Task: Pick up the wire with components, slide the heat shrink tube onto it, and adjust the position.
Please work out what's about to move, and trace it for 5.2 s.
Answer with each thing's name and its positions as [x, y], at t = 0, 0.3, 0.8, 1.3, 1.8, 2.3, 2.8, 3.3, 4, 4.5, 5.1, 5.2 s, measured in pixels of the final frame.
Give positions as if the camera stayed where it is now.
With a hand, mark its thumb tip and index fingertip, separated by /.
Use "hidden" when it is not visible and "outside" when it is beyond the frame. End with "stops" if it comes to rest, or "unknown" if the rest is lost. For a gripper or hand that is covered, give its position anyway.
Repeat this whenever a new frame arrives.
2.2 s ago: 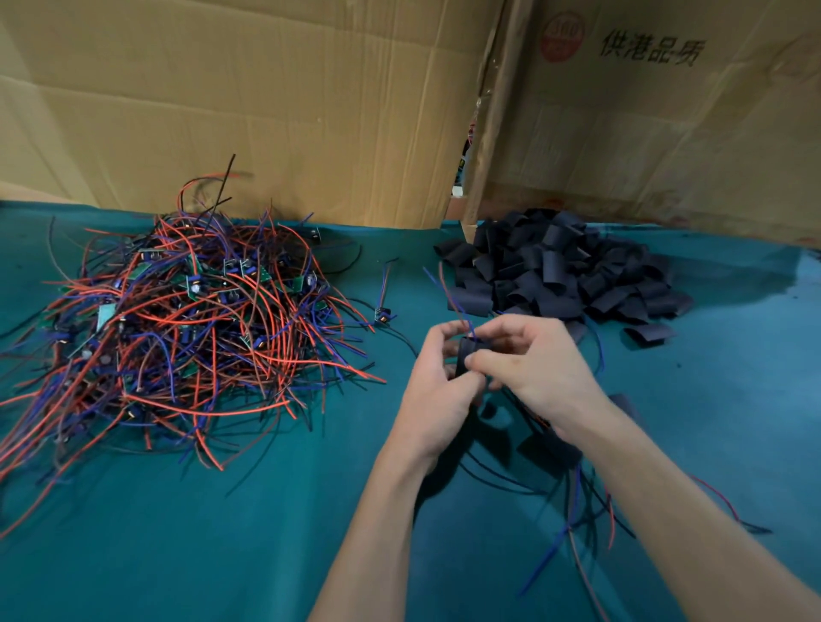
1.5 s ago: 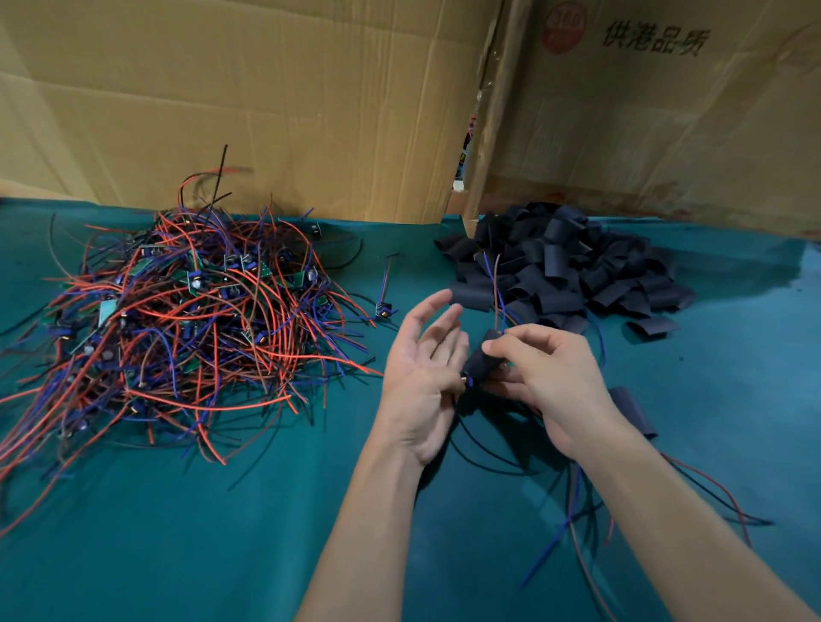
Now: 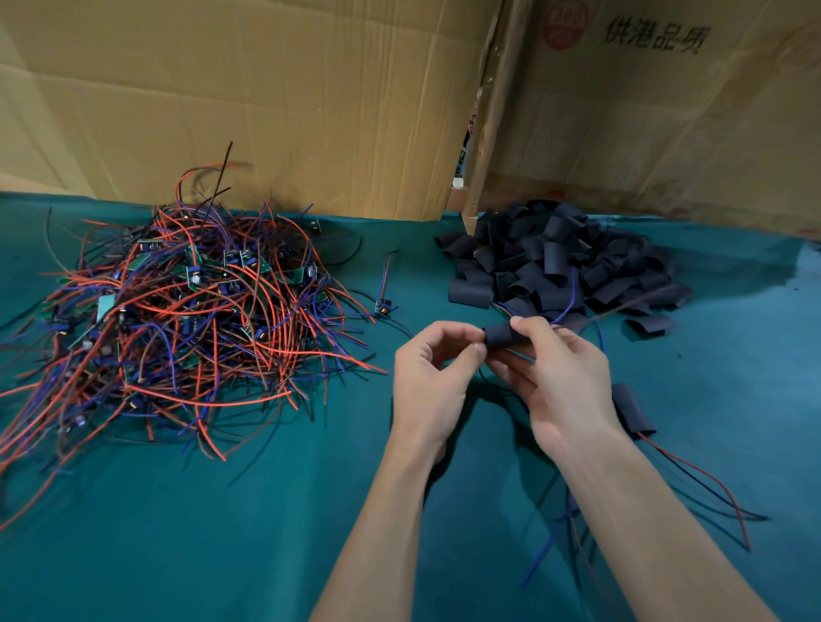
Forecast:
small circuit board with wires: [498, 337] [602, 334] [619, 384] [637, 439] stops
black heat shrink tube: [505, 335] [602, 334] [619, 384] [637, 439] stops
small circuit board with wires: [384, 307] [384, 307] [379, 305] [473, 203] [459, 365] [456, 375] [456, 381] [463, 390] [473, 402] [472, 401] [470, 416] [474, 403]
black heat shrink tube: hidden hidden hidden hidden hidden [525, 281] [561, 278] [480, 348] [593, 317] [528, 339] [476, 386] [482, 376]
left hand: [483, 352]/[485, 338] [489, 347]/[488, 352] [468, 369]/[483, 355] [467, 387]/[500, 368] [452, 328]/[485, 336] [462, 342]/[490, 332] [466, 329]/[493, 325] [472, 336]/[498, 338] [502, 367]/[521, 369] [498, 366]/[513, 364] [471, 387]/[494, 336] [481, 387]/[495, 336]
right hand: [512, 321]/[518, 327] [573, 317]/[569, 330] [390, 308]/[365, 303] [484, 208]/[471, 195] [512, 299]/[495, 276] [524, 305]/[511, 277] [561, 279]/[544, 266] [464, 371]/[481, 336] [606, 311]/[615, 317] [535, 325]/[552, 318] [470, 376]/[479, 365] [482, 364]/[490, 354]

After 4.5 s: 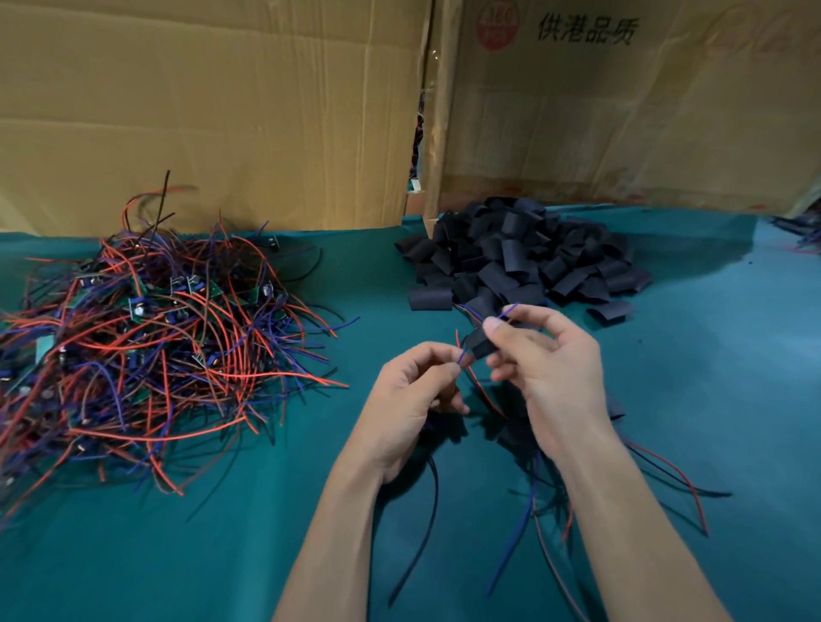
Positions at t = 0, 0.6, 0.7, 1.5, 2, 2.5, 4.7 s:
small circuit board with wires: [430, 408] [430, 422] [434, 409] [460, 359] [465, 362] [463, 347] hidden
black heat shrink tube: [482, 340] [435, 391] [441, 381] [478, 346] [482, 348] [469, 340] hidden
left hand: [455, 369]/[469, 366] [427, 393]/[449, 340] [437, 392]/[451, 340] [463, 372]/[456, 359] [466, 378]/[458, 365] [457, 360]/[440, 362] [416, 353]/[421, 341]
right hand: [488, 325]/[504, 317] [429, 382]/[436, 371] [440, 369]/[446, 359] [487, 322]/[494, 329] [486, 322]/[495, 329] [448, 340]/[468, 333] [324, 232]/[322, 229]

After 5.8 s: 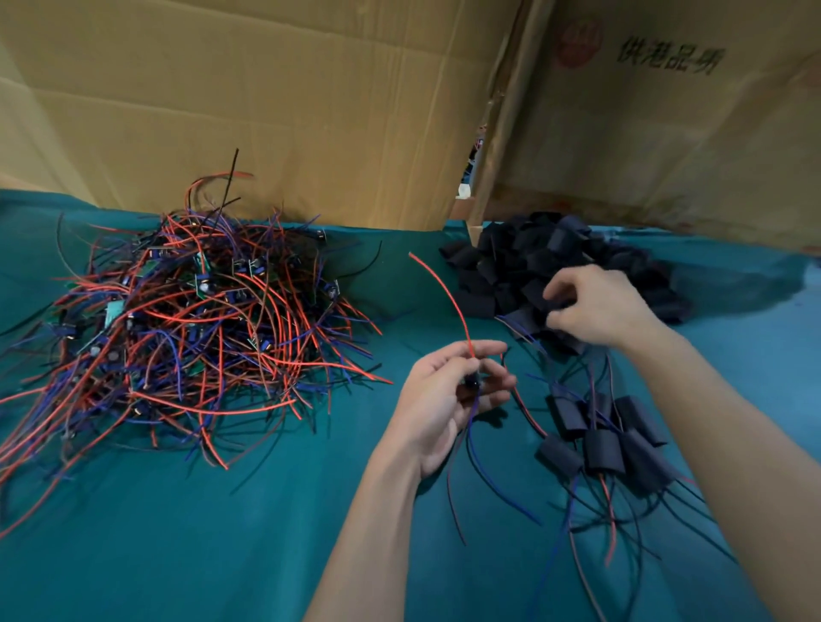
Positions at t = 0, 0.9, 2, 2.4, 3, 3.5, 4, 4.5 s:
small circuit board with wires: [472, 381] [471, 401] [508, 372] [517, 372] [618, 417] stops
black heat shrink tube: [559, 301] [563, 230] [532, 352] [531, 360] [618, 417] stops
small circuit board with wires: [331, 289] [331, 289] [331, 289] [331, 289] [331, 289] [330, 293] [438, 216] [453, 380]
left hand: [476, 364]/[506, 352] [497, 368]/[523, 358] [504, 388]/[500, 357] [515, 388]/[503, 374] [481, 364]/[487, 358] [468, 365]/[484, 355] [466, 362]/[477, 352] [461, 345]/[485, 339]
right hand: [548, 321]/[546, 299] [549, 212]/[574, 228] [528, 334]/[554, 340] [526, 334]/[545, 348] [605, 326]/[658, 355] [343, 300]/[320, 295] [438, 215]/[429, 203] [505, 358]/[498, 361]

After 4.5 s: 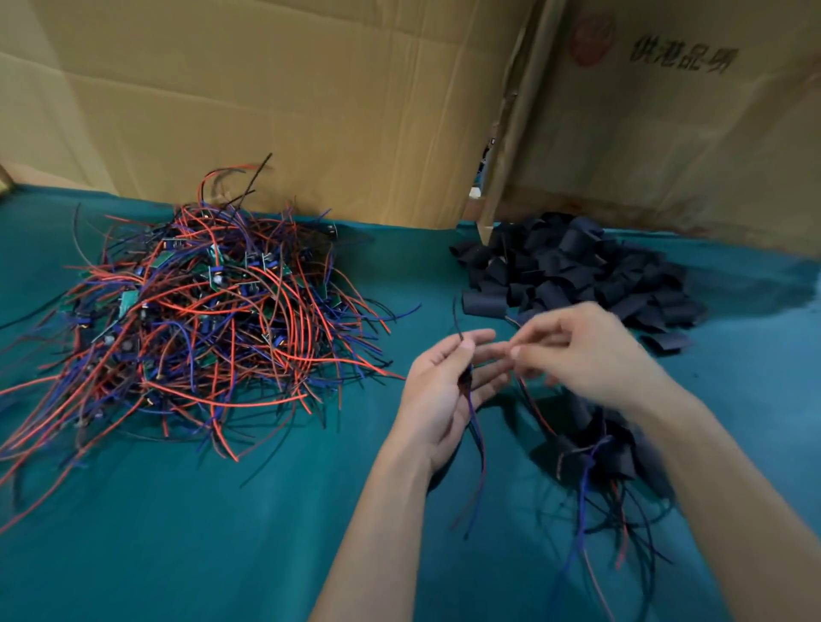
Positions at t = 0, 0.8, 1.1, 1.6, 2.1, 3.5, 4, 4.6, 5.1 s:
small circuit board with wires: [464, 378] [472, 384] [472, 395] [481, 394] [484, 406] [494, 376] [506, 362] [684, 354] [599, 345]
black heat shrink tube: hidden [487, 342] [486, 361] [639, 290] [544, 332] [509, 356] [512, 353] [684, 354] [599, 345]
left hand: [473, 343]/[497, 338] [484, 350]/[504, 336] [484, 365]/[503, 341] [496, 364]/[523, 348] [507, 380]/[535, 351] [501, 377]/[504, 340] [519, 368]/[507, 361] [495, 366]/[503, 353] [483, 364]/[495, 346]
right hand: [517, 358]/[510, 361] [490, 356]/[500, 347] [479, 388]/[501, 372] [637, 295]/[661, 285] [540, 338]/[575, 320] [498, 356]/[526, 347] [507, 361]/[526, 339] [671, 361]/[686, 332] [393, 311]/[365, 319]

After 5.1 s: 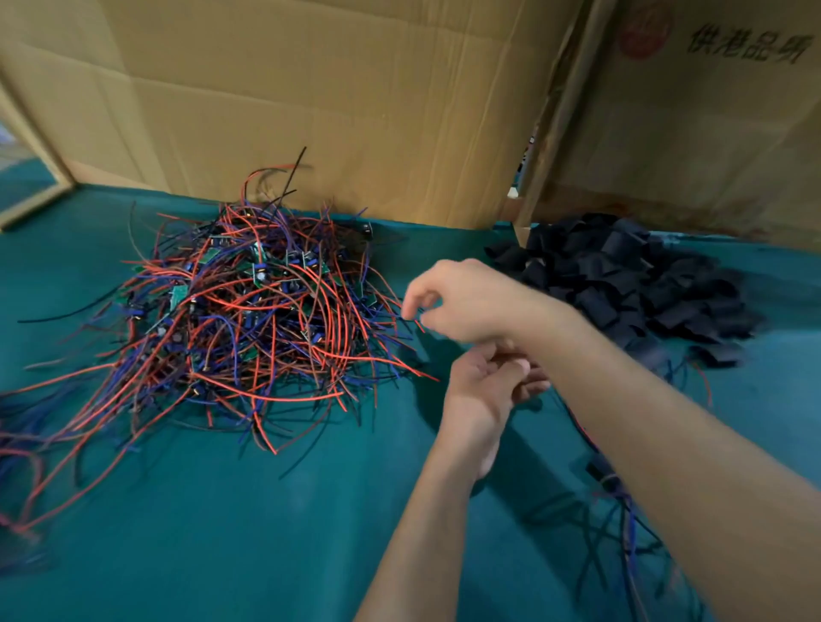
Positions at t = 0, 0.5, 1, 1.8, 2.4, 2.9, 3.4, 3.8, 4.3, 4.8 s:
small circuit board with wires: hidden [363, 266] [478, 336] [488, 347] [566, 246] [522, 370] [519, 381] [518, 386] [518, 393] [510, 398]
black heat shrink tube: hidden hidden hidden hidden hidden hidden [640, 325] [639, 307] [549, 358] [634, 343]
small circuit board with wires: hidden hidden [457, 320] [441, 331] [444, 340] [446, 348] stops
left hand: [521, 369]/[535, 351] [517, 368]/[526, 346] [494, 342]/[492, 334] [491, 360]/[496, 311] [481, 331]/[475, 347] [525, 352]/[549, 349] [522, 369]/[555, 342] [518, 382]/[551, 349] [539, 358]/[564, 343] [535, 369]/[560, 348]
right hand: [430, 312]/[401, 319] [434, 253]/[429, 253] [515, 445]/[502, 452] [491, 370]/[476, 354] [573, 269]/[537, 243] [527, 380]/[511, 317] [599, 343]/[630, 317] [616, 334]/[643, 288] [542, 373]/[545, 335] [641, 343]/[653, 318]

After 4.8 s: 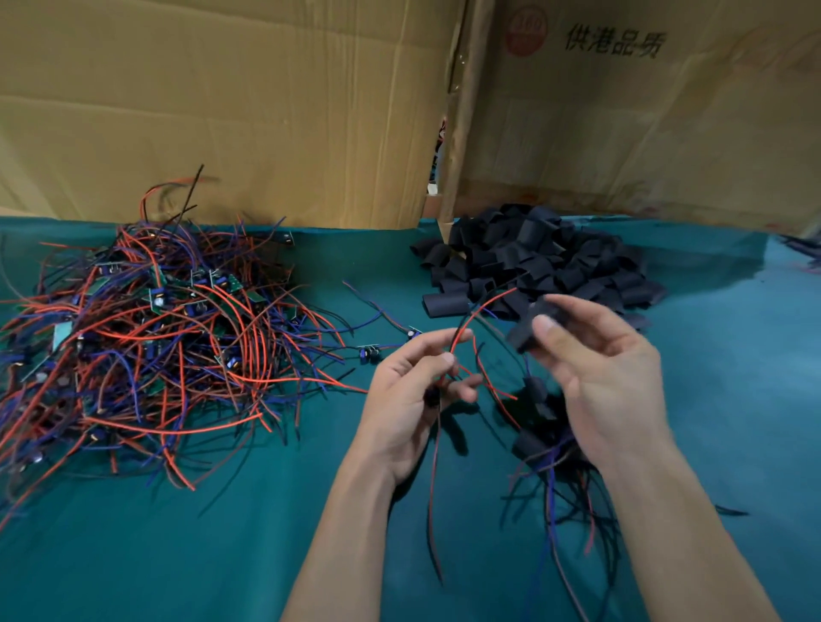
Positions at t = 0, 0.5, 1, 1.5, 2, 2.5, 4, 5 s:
small circuit board with wires: [432, 394] [441, 403] [445, 405] [445, 408] [480, 369] [525, 355] hidden hidden
black heat shrink tube: [535, 326] [578, 311] [551, 316] [462, 380] [499, 349] [529, 351] hidden hidden
small circuit board with wires: [413, 333] [413, 333] [413, 333] [413, 333] [413, 333] [413, 333] [430, 372] [439, 380]
left hand: [454, 362]/[473, 339] [466, 372]/[487, 352] [468, 377]/[488, 359] [451, 395]/[481, 356] [483, 378]/[476, 363] [485, 377]/[476, 368] [437, 347]/[467, 353] [450, 358]/[467, 347]
right hand: [539, 325]/[550, 300] [585, 309]/[595, 313] [558, 313]/[581, 306] [463, 374]/[474, 354] [507, 336]/[523, 328] [530, 330]/[529, 333] [527, 319]/[527, 318] [449, 394]/[471, 328]

